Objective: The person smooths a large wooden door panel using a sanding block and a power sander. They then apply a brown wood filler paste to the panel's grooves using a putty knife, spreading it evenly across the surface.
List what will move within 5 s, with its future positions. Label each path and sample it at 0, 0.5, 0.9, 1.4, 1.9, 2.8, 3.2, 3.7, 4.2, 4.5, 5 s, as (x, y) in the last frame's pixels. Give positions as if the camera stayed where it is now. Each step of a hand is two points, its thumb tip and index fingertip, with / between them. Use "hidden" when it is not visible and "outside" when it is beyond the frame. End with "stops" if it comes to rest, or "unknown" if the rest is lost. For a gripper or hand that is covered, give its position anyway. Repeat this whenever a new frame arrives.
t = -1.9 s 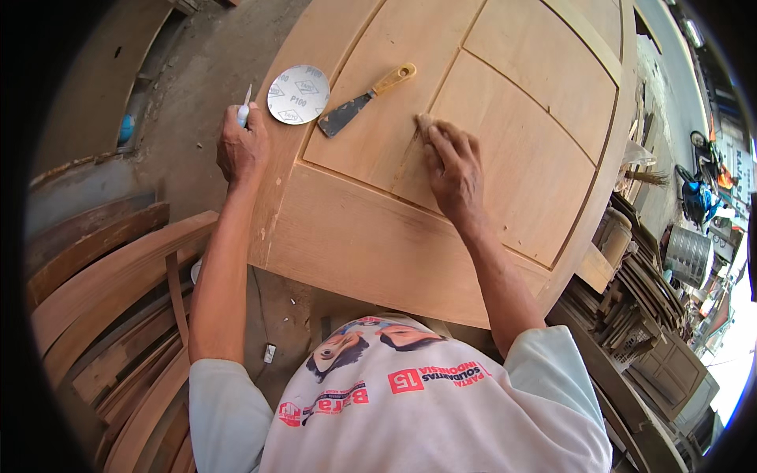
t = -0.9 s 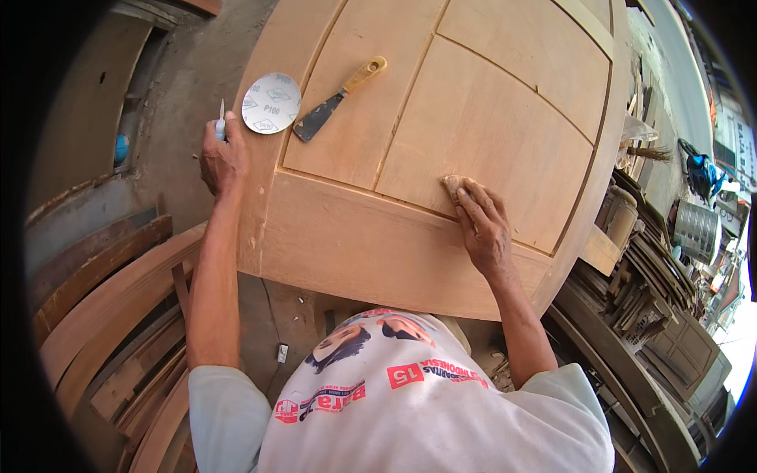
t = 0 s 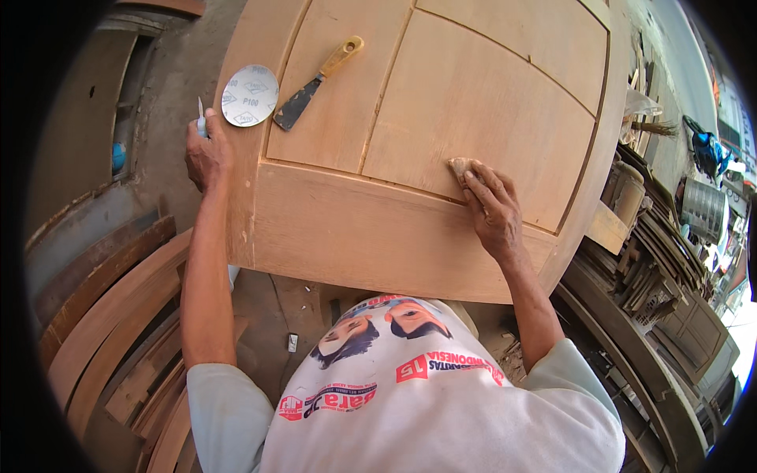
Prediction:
folded brown sandpaper: (459, 167) (474, 178) (480, 183) (486, 181) (500, 181) (545, 180) (575, 135) (555, 197) (568, 159) (592, 107) (573, 142)
small white glue bottle with nozzle: (202, 123) (201, 123) (199, 124) (198, 127) (195, 127) (192, 129) (189, 124) (190, 131) (186, 133) (189, 120) (192, 123)
left hand: (210, 110)/(204, 123) (211, 110)/(204, 122) (210, 109)/(201, 122) (207, 113)/(199, 125) (203, 113)/(195, 124) (202, 117)/(194, 130) (199, 111)/(189, 122) (199, 115)/(186, 126) (196, 119)/(181, 129) (200, 107)/(184, 117) (202, 109)/(190, 121)
right hand: (467, 191)/(465, 175) (484, 192)/(483, 176) (492, 202)/(488, 187) (487, 204)/(489, 187) (500, 195)/(506, 180) (541, 200)/(548, 186) (571, 150)/(579, 140) (551, 208)/(560, 198) (563, 174)/(572, 164) (586, 124)/(592, 117) (571, 157)/(578, 146)

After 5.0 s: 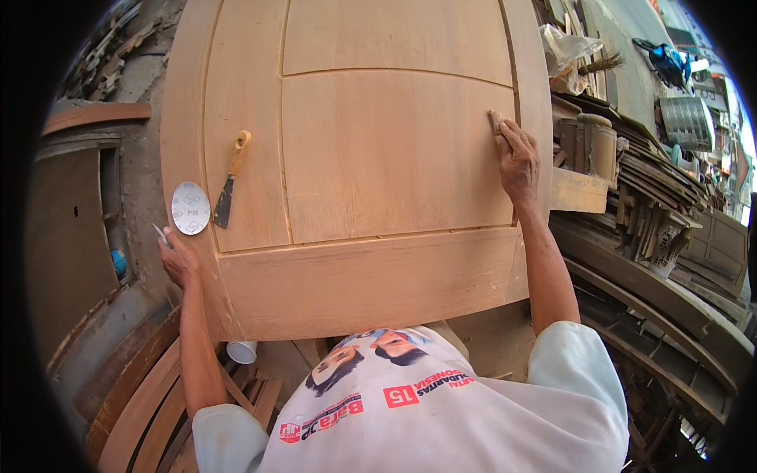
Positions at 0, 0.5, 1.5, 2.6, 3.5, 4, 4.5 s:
folded brown sandpaper: (494, 119) (483, 52) (474, 77) (404, 47) (299, 67) (281, 53) (283, 111)
small white glue bottle with nozzle: (164, 239) (168, 245) (171, 257) (171, 255) (176, 251) stops
left hand: (167, 227)/(163, 237) (168, 233)/(166, 241) (171, 243)/(171, 250) (172, 240)/(171, 249) (173, 238)/(180, 245) stops
right hand: (499, 136)/(502, 120) (490, 64)/(489, 50) (480, 91)/(477, 74) (423, 56)/(414, 45) (321, 72)/(309, 60) (301, 58)/(289, 49) (303, 123)/(291, 107)

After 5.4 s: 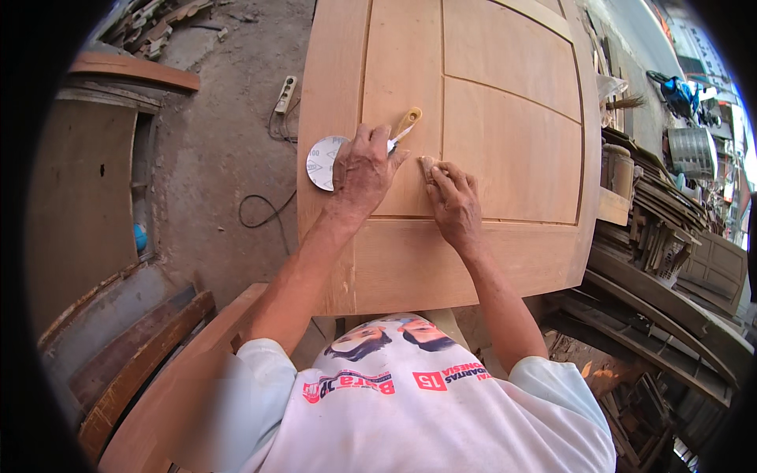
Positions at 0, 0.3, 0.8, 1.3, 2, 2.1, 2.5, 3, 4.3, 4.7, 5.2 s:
folded brown sandpaper: (427, 167) (434, 144) (375, 146) (371, 177) (375, 141) (374, 141) (369, 141) (371, 89) (380, 134) (378, 52) (383, 24)
putty knife with yellow handle: (392, 137) (402, 139) (314, 144) (321, 168) (325, 170) (326, 166) (312, 134) (245, 93) (248, 41) (257, 33) outside
white round sanding disc: (331, 163) (331, 163) (338, 158) (336, 169) (337, 152) (336, 152) (327, 143) (265, 101) (270, 57) (278, 47) outside
small white glue bottle with nozzle: (390, 144) (408, 144) (312, 154) (319, 166) (311, 146) (310, 144) (305, 133) (237, 97) (237, 47) (246, 38) outside
left hand: (401, 154)/(386, 133) (400, 158)/(392, 140) (321, 165)/(311, 148) (323, 167)/(320, 149) (321, 175)/(328, 159) (322, 167)/(330, 151) (315, 141)/(317, 127) (259, 95)/(254, 97) (261, 48)/(256, 50) (270, 40)/(265, 41) outside
right hand: (433, 190)/(435, 172) (435, 163)/(438, 144) (371, 183)/(377, 160) (363, 196)/(369, 173) (372, 175)/(377, 149) (373, 177)/(378, 150) (367, 165)/(375, 146) (371, 109)/(377, 92) (373, 157)/(382, 133) (382, 76)/(381, 49) (382, 35)/(389, 18)

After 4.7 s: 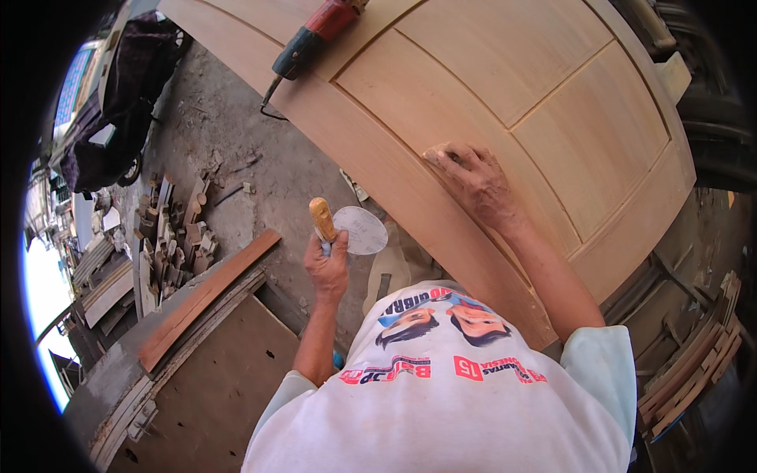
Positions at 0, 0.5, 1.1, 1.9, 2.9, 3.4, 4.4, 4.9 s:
folded brown sandpaper: (435, 156) (405, 123) (542, 172) (503, 119) (553, 197) (532, 203) (493, 72) (434, 21)
putty knife with yellow handle: (328, 236) (290, 185) (301, 138) (238, 61) (242, 59) (242, 53) (241, 55) (244, 59)
white round sanding disc: (360, 231) (319, 178) (335, 148) (267, 69) (266, 59) stops
small white glue bottle with nozzle: (325, 247) (286, 193) (294, 148) (230, 68) (237, 65) stops
left hand: (346, 232)/(339, 230) (310, 175)/(304, 174) (320, 139)/(316, 134) (252, 57)/(252, 54) stops
right hand: (460, 173)/(436, 153) (418, 134)/(404, 114) (530, 183)/(542, 178) (490, 132)/(506, 126) (529, 186)/(546, 188) (515, 204)/(527, 206) (488, 90)/(507, 85) (451, 39)/(466, 29)

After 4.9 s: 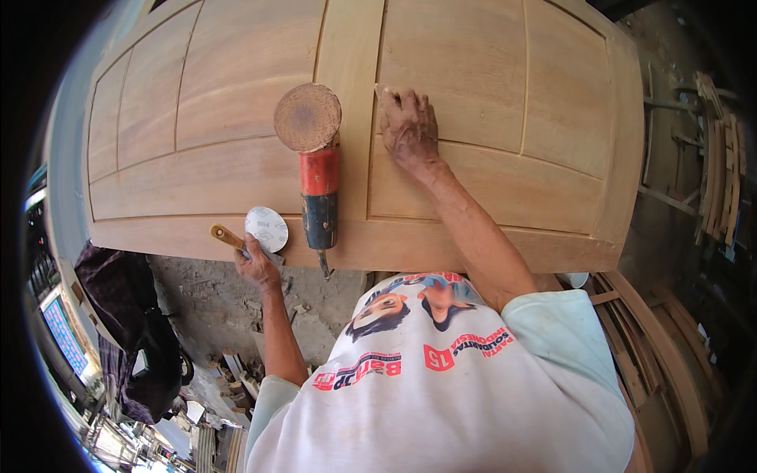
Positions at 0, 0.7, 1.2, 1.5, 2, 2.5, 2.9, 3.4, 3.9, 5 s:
folded brown sandpaper: (382, 95) (576, 146) (591, 191) (431, 115) (396, 54) (453, 91) (428, 161) (427, 178) (512, 161) (429, 191)
putty knife with yellow handle: (246, 246) (243, 247) (244, 244) (245, 243) (253, 249) (248, 251) (239, 242) (232, 232) (228, 230) (246, 236)
white round sanding disc: (266, 229) (266, 228) (265, 227) (266, 228) (272, 232) (266, 234) (256, 224) (245, 214) (242, 213) (268, 228)
left hand: (248, 234)/(252, 234) (247, 236)/(251, 235) (248, 234)/(251, 235) (251, 233)/(253, 235) (257, 238)/(259, 241) (253, 238)/(252, 240) (244, 227)/(244, 230) (240, 219)/(232, 223) (238, 217)/(227, 224) (265, 231)/(262, 234)
right hand: (410, 102)/(414, 83) (555, 146)/(564, 139) (577, 187)/(587, 182) (443, 131)/(446, 110) (417, 55)/(423, 43) (463, 108)/(469, 90) (456, 170)/(461, 148) (458, 189)/(457, 167) (524, 181)/(534, 164) (438, 203)/(444, 183)

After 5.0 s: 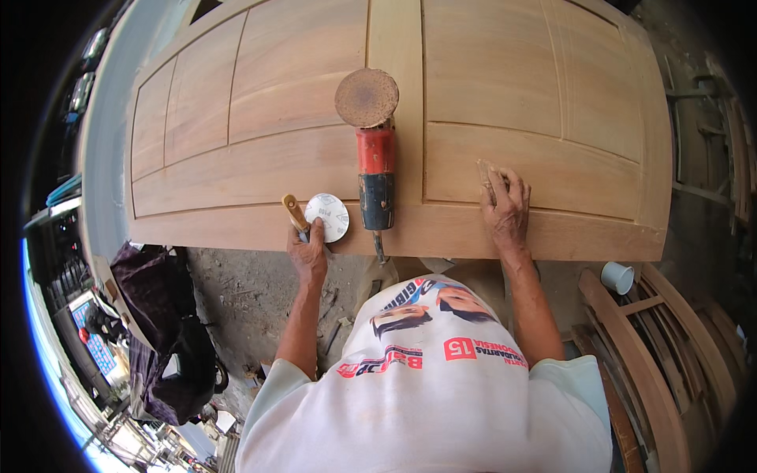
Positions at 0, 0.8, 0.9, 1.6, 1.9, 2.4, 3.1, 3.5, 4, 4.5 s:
folded brown sandpaper: (484, 171) (502, 152) (510, 159) (467, 183) stops
putty knife with yellow handle: (304, 227) (245, 250) (250, 250) (314, 254) (341, 280) (396, 328) (520, 309) (570, 265) (542, 169) (529, 134)
white round sanding disc: (326, 218) (265, 241) (271, 243) (338, 265) (360, 292) (402, 339) (333, 242) (296, 135) (290, 132) (287, 140)
small white glue bottle with nozzle: (303, 236) (247, 259) (251, 259) (306, 259) (329, 282) (376, 325) (302, 247) (266, 149) (265, 150) (264, 159)
left hand: (325, 220)/(320, 225) (255, 247)/(257, 245) (258, 250)/(260, 249) (322, 262)/(319, 254) (350, 289)/(347, 274) (398, 338)/(383, 325) (326, 242)/(320, 240) (277, 137)/(281, 134) (278, 138)/(275, 138) (272, 142)/(265, 144)
right hand: (495, 181)/(499, 160) (500, 168)/(509, 152) (498, 170)/(509, 154) (358, 249)/(346, 225) (360, 289)/(353, 269) (419, 333)/(421, 324) (510, 329)/(516, 308) (574, 262)/(573, 245) (546, 150)/(540, 162) (528, 116)/(528, 129)

